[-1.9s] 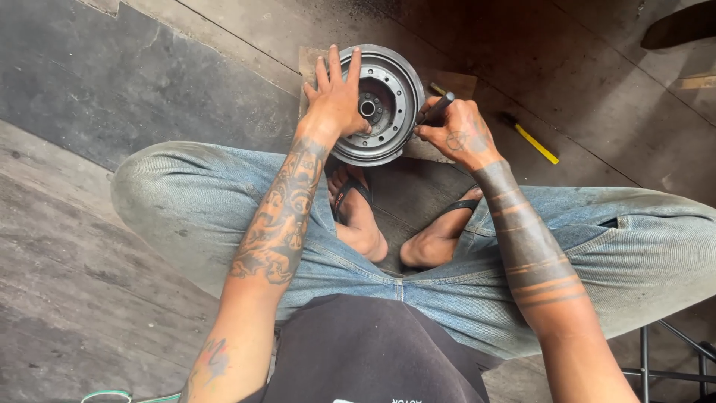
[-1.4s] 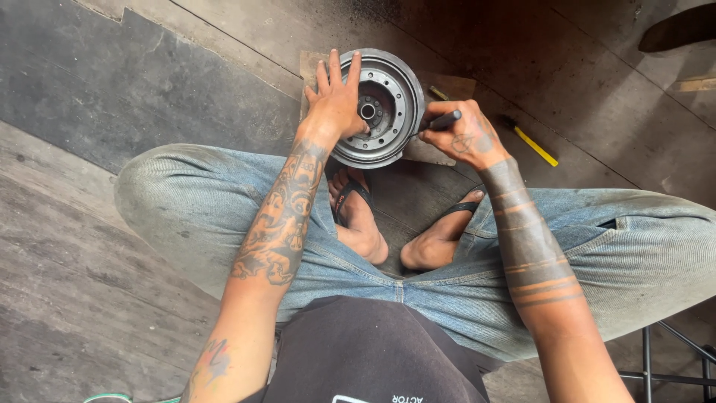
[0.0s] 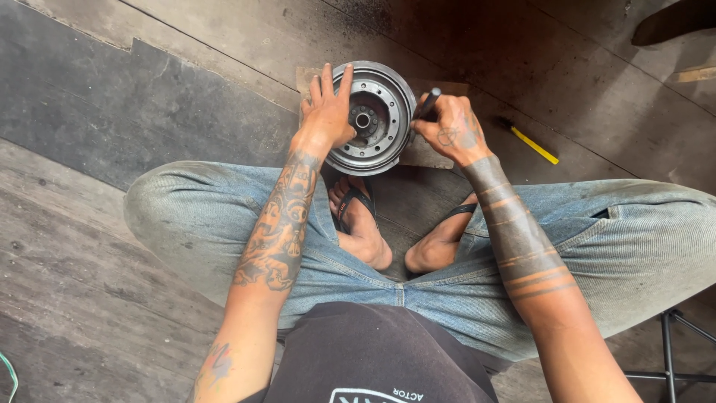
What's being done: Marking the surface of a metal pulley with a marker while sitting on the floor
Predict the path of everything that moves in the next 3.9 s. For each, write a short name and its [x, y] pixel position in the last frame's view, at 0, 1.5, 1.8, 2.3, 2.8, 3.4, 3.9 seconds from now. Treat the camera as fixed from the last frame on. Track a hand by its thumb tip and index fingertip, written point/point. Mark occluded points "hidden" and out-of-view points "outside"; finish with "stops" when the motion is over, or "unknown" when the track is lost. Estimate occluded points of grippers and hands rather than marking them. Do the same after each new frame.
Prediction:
thin metal marking tool with black handle: [424, 109] [425, 129] [427, 129] [433, 113] [430, 110] [439, 106] [433, 110]
left hand: [341, 133]/[347, 67] [340, 132]/[337, 71] [345, 133]/[320, 94] [346, 113]/[339, 70] [345, 110]/[336, 74] [338, 111]/[321, 95] [342, 112]/[324, 67]
right hand: [418, 126]/[416, 118] [416, 144]/[411, 135] [416, 140]/[417, 139] [425, 126]/[418, 114] [423, 127]/[421, 119] [430, 121]/[427, 113] [425, 122]/[423, 113]

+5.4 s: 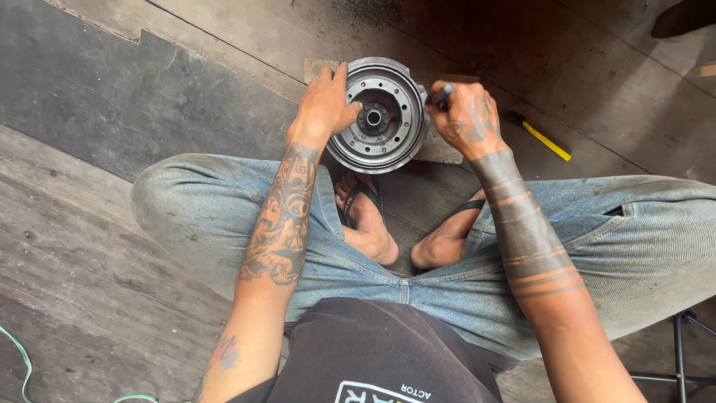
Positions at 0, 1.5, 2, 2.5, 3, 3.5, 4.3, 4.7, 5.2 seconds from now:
left hand: [354, 106]/[342, 64] [346, 111]/[320, 91] [354, 108]/[347, 67] [355, 108]/[347, 67] [354, 108]/[346, 67] [358, 112]/[346, 72] [386, 124]/[340, 58] [379, 127]/[344, 66] [377, 133]/[367, 61]

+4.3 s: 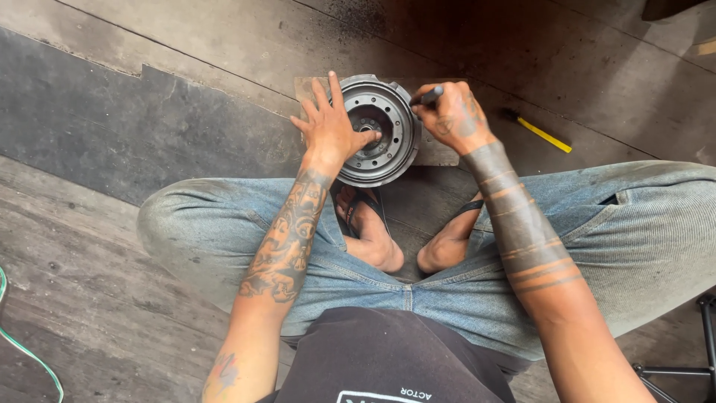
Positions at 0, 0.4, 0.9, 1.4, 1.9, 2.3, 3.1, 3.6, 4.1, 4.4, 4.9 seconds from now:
left hand: [379, 133]/[327, 74] [372, 136]/[332, 80] [371, 142]/[354, 74] [369, 142]/[358, 73] [367, 143]/[361, 73] [369, 137]/[339, 74] [337, 150]/[322, 77] [340, 151]/[321, 80] [332, 156]/[306, 120] [326, 143]/[322, 81] [324, 140]/[321, 82]
right hand: [420, 107]/[413, 99] [423, 119]/[416, 113] [417, 120]/[412, 115] [418, 116]/[414, 109] [416, 128]/[414, 123] [418, 116]/[415, 104] [417, 115]/[410, 106] [412, 123]/[415, 120] [412, 115]/[412, 115] [420, 113]/[414, 104] [413, 129]/[411, 125]

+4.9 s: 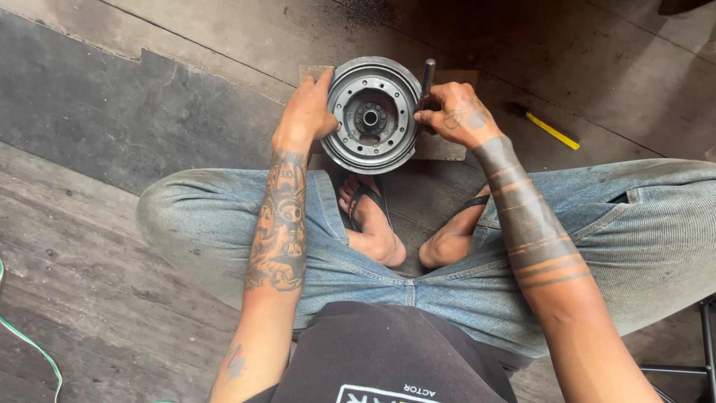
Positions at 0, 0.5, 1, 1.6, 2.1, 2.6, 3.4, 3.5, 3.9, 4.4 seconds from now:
round silver metal pulley: [370, 115] [371, 116] [369, 116] [369, 116] [372, 116] [368, 118] [367, 123] [366, 126] [367, 129] [367, 132]
thin metal marking tool with black handle: [425, 87] [447, 79] [443, 79] [445, 78] [442, 77] [429, 92] [442, 81] [440, 83] [438, 82] [431, 83]
left hand: [331, 127]/[329, 67] [328, 127]/[330, 69] [327, 127]/[330, 69] [330, 133]/[324, 81] [341, 142]/[316, 93] [329, 112]/[328, 74] [335, 113]/[328, 74] [326, 119]/[322, 90] [332, 137]/[310, 106] [334, 119]/[334, 78]
right hand: [424, 118]/[421, 113] [437, 95]/[429, 93] [434, 99]/[429, 95] [435, 98]/[429, 94] [436, 103]/[433, 103] [422, 121]/[423, 116] [434, 101]/[428, 101] [432, 103]/[429, 99] [431, 105]/[429, 100] [425, 113]/[425, 113]

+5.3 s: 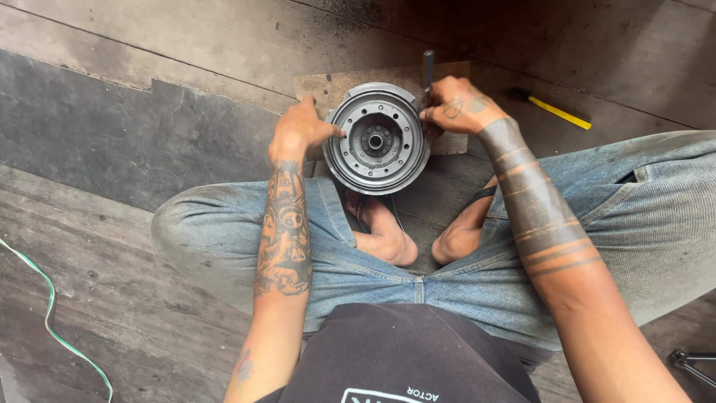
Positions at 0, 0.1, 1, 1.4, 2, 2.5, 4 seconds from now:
thin metal marking tool with black handle: [427, 81] [421, 80] [402, 99] [405, 90] [404, 89] [410, 81] [463, 43]
left hand: [339, 134]/[311, 107] [349, 131]/[330, 85] [351, 133]/[339, 96] [350, 132]/[337, 97] [349, 139]/[337, 102] [347, 141]/[335, 107] [349, 138]/[332, 109]
right hand: [420, 119]/[427, 120] [418, 112]/[424, 116] [413, 113]/[411, 115] [411, 107]/[411, 108] [418, 106]/[416, 101] [417, 99]/[418, 96] [471, 66]/[464, 60]

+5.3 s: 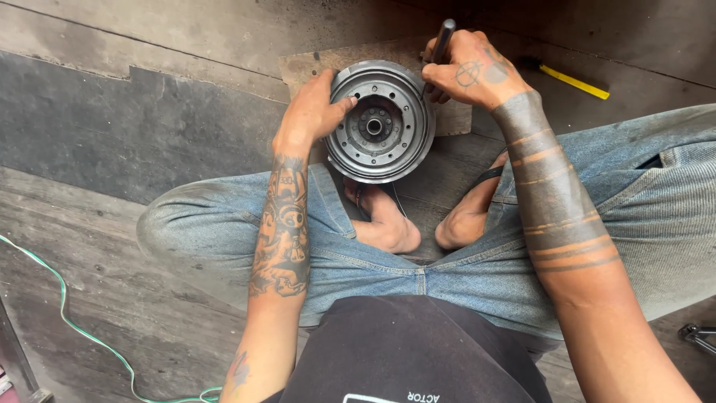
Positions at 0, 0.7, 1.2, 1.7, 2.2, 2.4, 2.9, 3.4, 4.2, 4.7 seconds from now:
thin metal marking tool with black handle: [437, 54] [431, 57] [449, 38] [479, 24] [475, 19] [466, 22] [461, 47] [487, 22] [421, 69] [426, 75]
left hand: [350, 102]/[333, 75] [349, 103]/[331, 76] [348, 106]/[333, 86] [347, 108]/[333, 82] [348, 109]/[333, 83] [349, 108]/[334, 84] [351, 108]/[335, 83] [348, 112]/[335, 84] [348, 115]/[334, 84] [348, 127]/[327, 106]
right hand: [434, 72]/[427, 73] [428, 75]/[428, 67] [434, 44]/[433, 30] [464, 27]/[459, 37] [484, 4]/[467, 13] [482, 0]/[463, 15] [443, 49]/[453, 44] [485, 15]/[487, 24] [409, 86]/[413, 80] [420, 78]/[408, 81]

